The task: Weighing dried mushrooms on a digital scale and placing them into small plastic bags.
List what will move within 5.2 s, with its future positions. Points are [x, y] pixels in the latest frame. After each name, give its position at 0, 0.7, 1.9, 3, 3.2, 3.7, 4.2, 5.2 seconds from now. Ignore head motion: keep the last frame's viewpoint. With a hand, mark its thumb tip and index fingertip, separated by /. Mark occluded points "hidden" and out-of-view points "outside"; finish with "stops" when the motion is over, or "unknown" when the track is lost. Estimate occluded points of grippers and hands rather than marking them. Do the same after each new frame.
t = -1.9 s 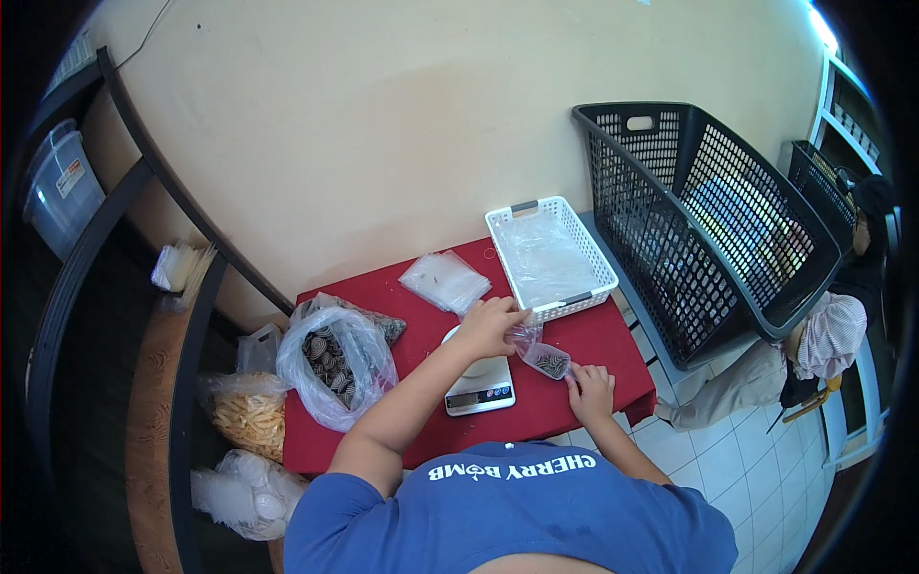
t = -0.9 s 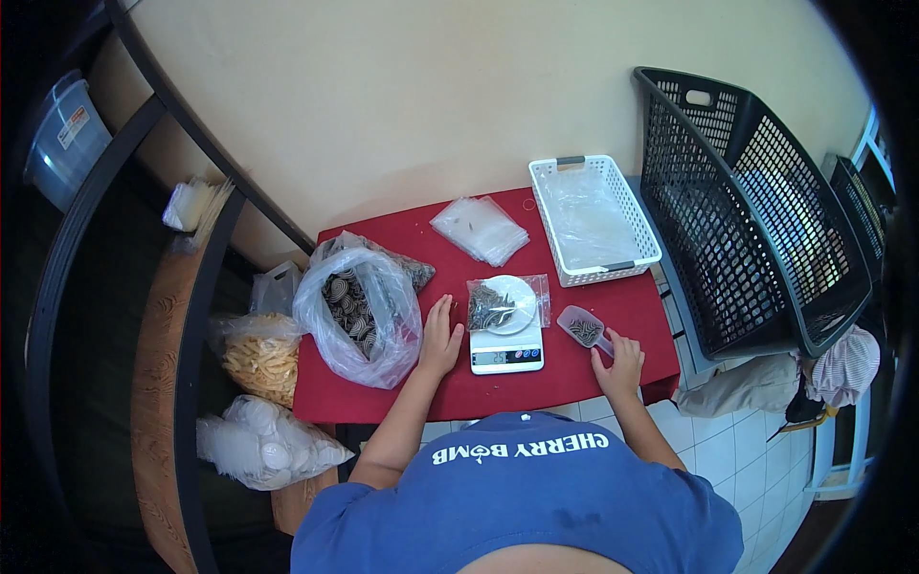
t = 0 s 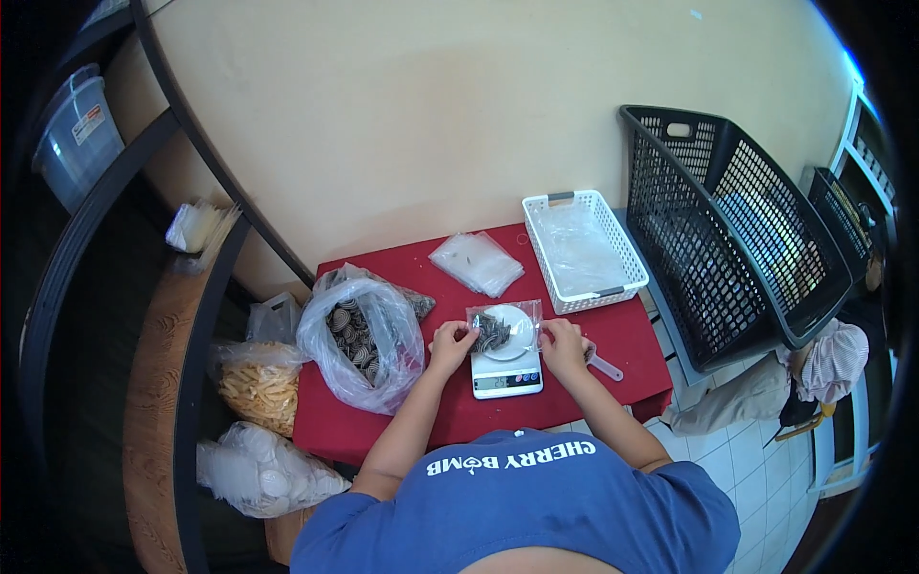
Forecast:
small clear plastic bag: [501, 329] [498, 336] [513, 344] [509, 332] [509, 332] [509, 332] [490, 328] [475, 354]
left hand: [476, 330]/[469, 330] [486, 349]/[485, 322] [503, 353]/[499, 323] [464, 344]/[451, 324] [457, 350]/[455, 335] [461, 351]/[459, 340] [459, 353]/[459, 338] [459, 365]/[467, 340]
right hand: [545, 339]/[543, 328] [528, 340]/[529, 328] [538, 350]/[541, 345] [628, 353]/[630, 344] [622, 352]/[623, 348] [570, 340]/[576, 336] [520, 327]/[526, 318] [527, 334]/[522, 324]

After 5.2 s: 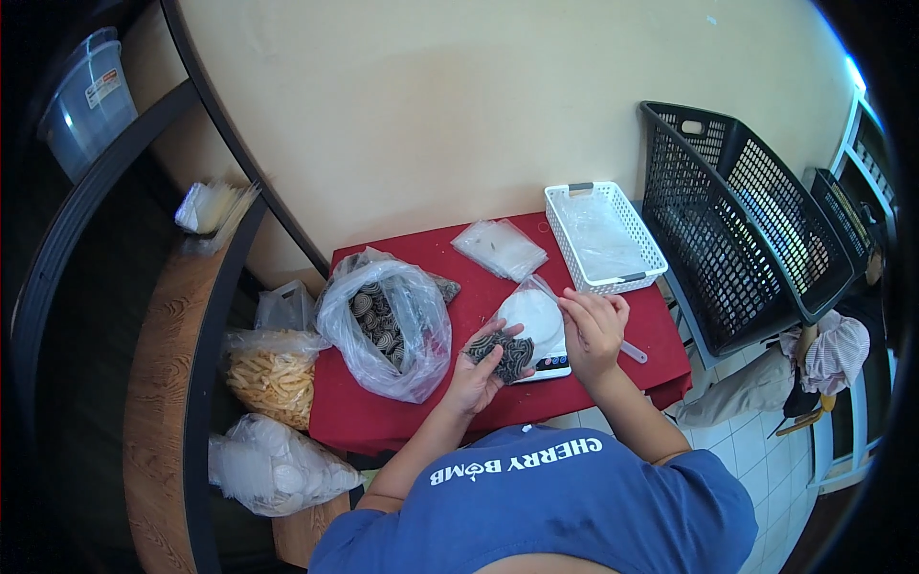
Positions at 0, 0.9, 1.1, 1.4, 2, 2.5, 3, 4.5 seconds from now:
small clear plastic bag: [513, 336] [508, 340] [506, 337] [502, 337] [499, 339] [493, 341] [500, 352] [527, 314]
left hand: [497, 347]/[503, 322] [492, 354]/[495, 326] [489, 352]/[492, 324] [484, 348]/[492, 322] [477, 330]/[489, 306] [488, 359]/[489, 307] [494, 370]/[493, 319] [507, 316]/[508, 313]
right hand: [567, 313]/[564, 302] [551, 316]/[557, 294] [550, 314]/[555, 293] [547, 312]/[551, 301] [546, 346]/[532, 340] [512, 356]/[513, 347] [516, 364]/[518, 357] [629, 280]/[631, 288]

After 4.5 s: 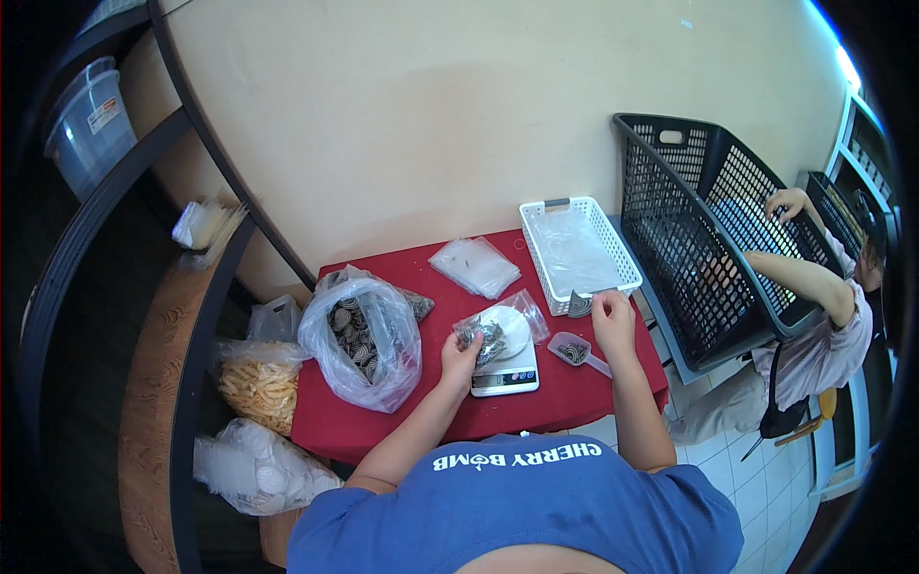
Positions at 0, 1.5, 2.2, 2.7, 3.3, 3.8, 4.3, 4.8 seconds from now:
small clear plastic bag: [498, 330] [499, 341] [705, 198] hidden hidden hidden hidden hidden
small clear plastic bag: hidden hidden hidden hidden hidden hidden [560, 294] [568, 350]
left hand: [478, 332]/[479, 329] [440, 332]/[452, 327] [440, 329]/[455, 328] [439, 335]/[453, 335] [470, 318]/[467, 305] [476, 280]/[474, 275] [565, 333]/[560, 334] [595, 387]/[562, 309]
right hand: [595, 296]/[598, 304] [536, 324]/[543, 329] [756, 180]/[744, 167] [731, 256]/[722, 252] [697, 301]/[684, 294] [619, 399]/[604, 390] [586, 342]/[588, 317] [579, 352]/[577, 340]

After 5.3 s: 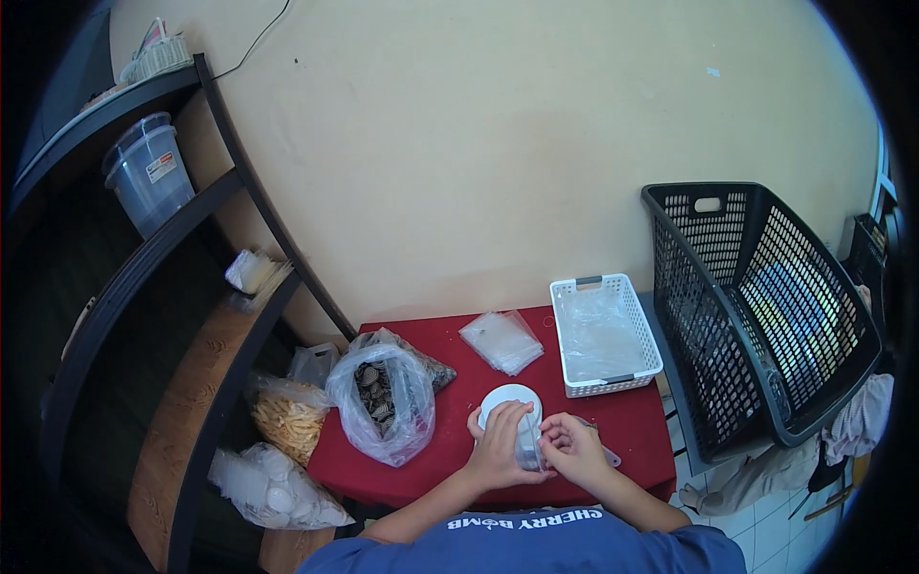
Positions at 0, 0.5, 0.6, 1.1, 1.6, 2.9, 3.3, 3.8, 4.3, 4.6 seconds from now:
small clear plastic bag: [527, 442] [442, 429] [425, 425] [381, 421] [378, 434] [473, 451] [476, 444] [488, 440] [461, 417] [474, 406]
translucent plastic scoop: [605, 452] [605, 452] [605, 452] [605, 452] [605, 452] [582, 438] [585, 430] [528, 422] [477, 403] [490, 362]
left hand: [549, 475]/[529, 410] [471, 462]/[436, 392] [458, 455]/[416, 388] [413, 449]/[371, 385] [406, 456]/[379, 403] [498, 460]/[474, 405] [496, 464]/[481, 408] [508, 464]/[496, 406] [491, 428]/[475, 379] [493, 398]/[482, 363]
right hand: [540, 443]/[542, 429] [457, 434]/[460, 426] [442, 435]/[446, 425] [401, 432]/[403, 423] [386, 451]/[388, 432] [587, 450]/[606, 426] [601, 446]/[606, 434] [568, 420]/[554, 406] [509, 389]/[495, 371] [546, 352]/[526, 332]

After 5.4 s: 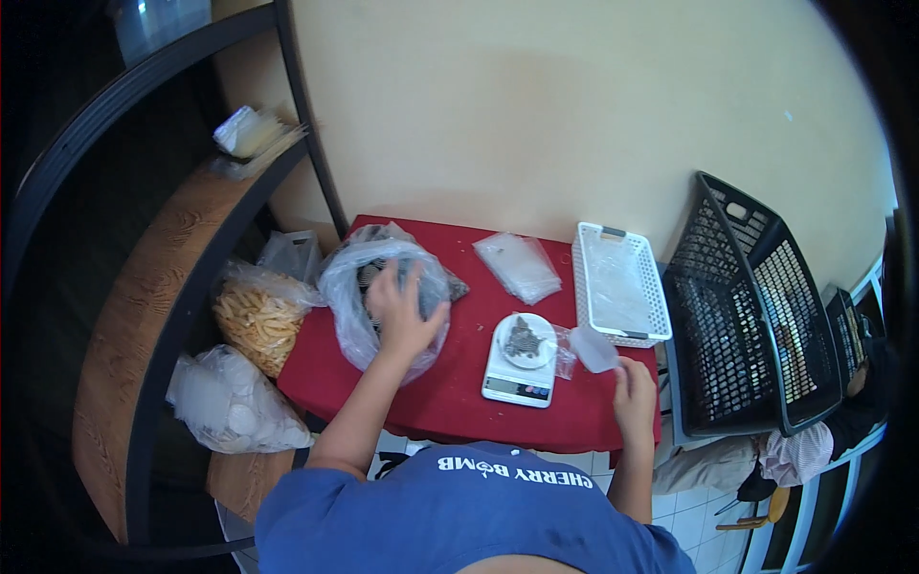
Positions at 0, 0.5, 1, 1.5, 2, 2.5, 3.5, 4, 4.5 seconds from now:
translucent plastic scoop: [596, 350] [386, 287] [386, 274] [385, 281] [374, 330] [379, 306] [377, 292] [423, 286] [585, 334]
left hand: [446, 309]/[413, 264] [377, 340]/[380, 337] [354, 326]/[377, 316] [361, 332]/[366, 322] [355, 344]/[357, 336] [362, 349]/[365, 340] [336, 339]/[336, 326] [331, 323]/[325, 311] [498, 344]/[491, 304]
right hand: [621, 370]/[621, 361] [407, 299]/[411, 292] [412, 294]/[416, 293] [409, 292]/[415, 291] [388, 336]/[404, 348] [382, 328]/[389, 327] [400, 313]/[405, 300] [447, 307]/[450, 293] [597, 356]/[602, 341]

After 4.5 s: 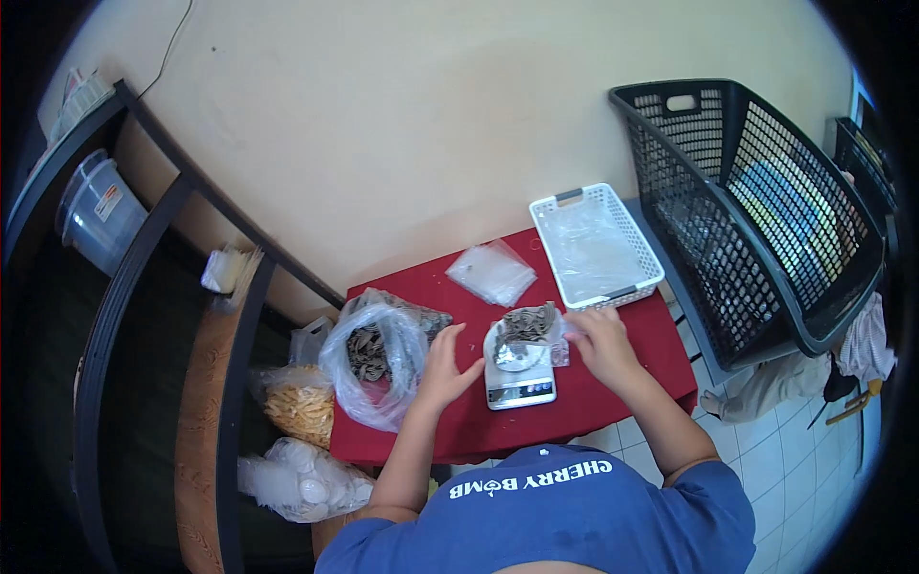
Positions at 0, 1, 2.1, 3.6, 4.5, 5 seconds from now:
small clear plastic bag: [528, 349] [527, 355] [479, 361] [470, 369] [528, 334] [528, 334]
translucent plastic scoop: [536, 324] [561, 336] [560, 334] [600, 358] stops
left hand: [478, 358]/[458, 326] [544, 373]/[532, 315] [499, 364]/[482, 326] [486, 395]/[462, 365] [483, 364]/[475, 346] [482, 379]/[471, 359]
right hand: [568, 336]/[567, 319] [599, 340]/[591, 323] [584, 349]/[584, 335] [489, 361]/[484, 350] [626, 331]/[624, 329] [651, 342]/[645, 338]

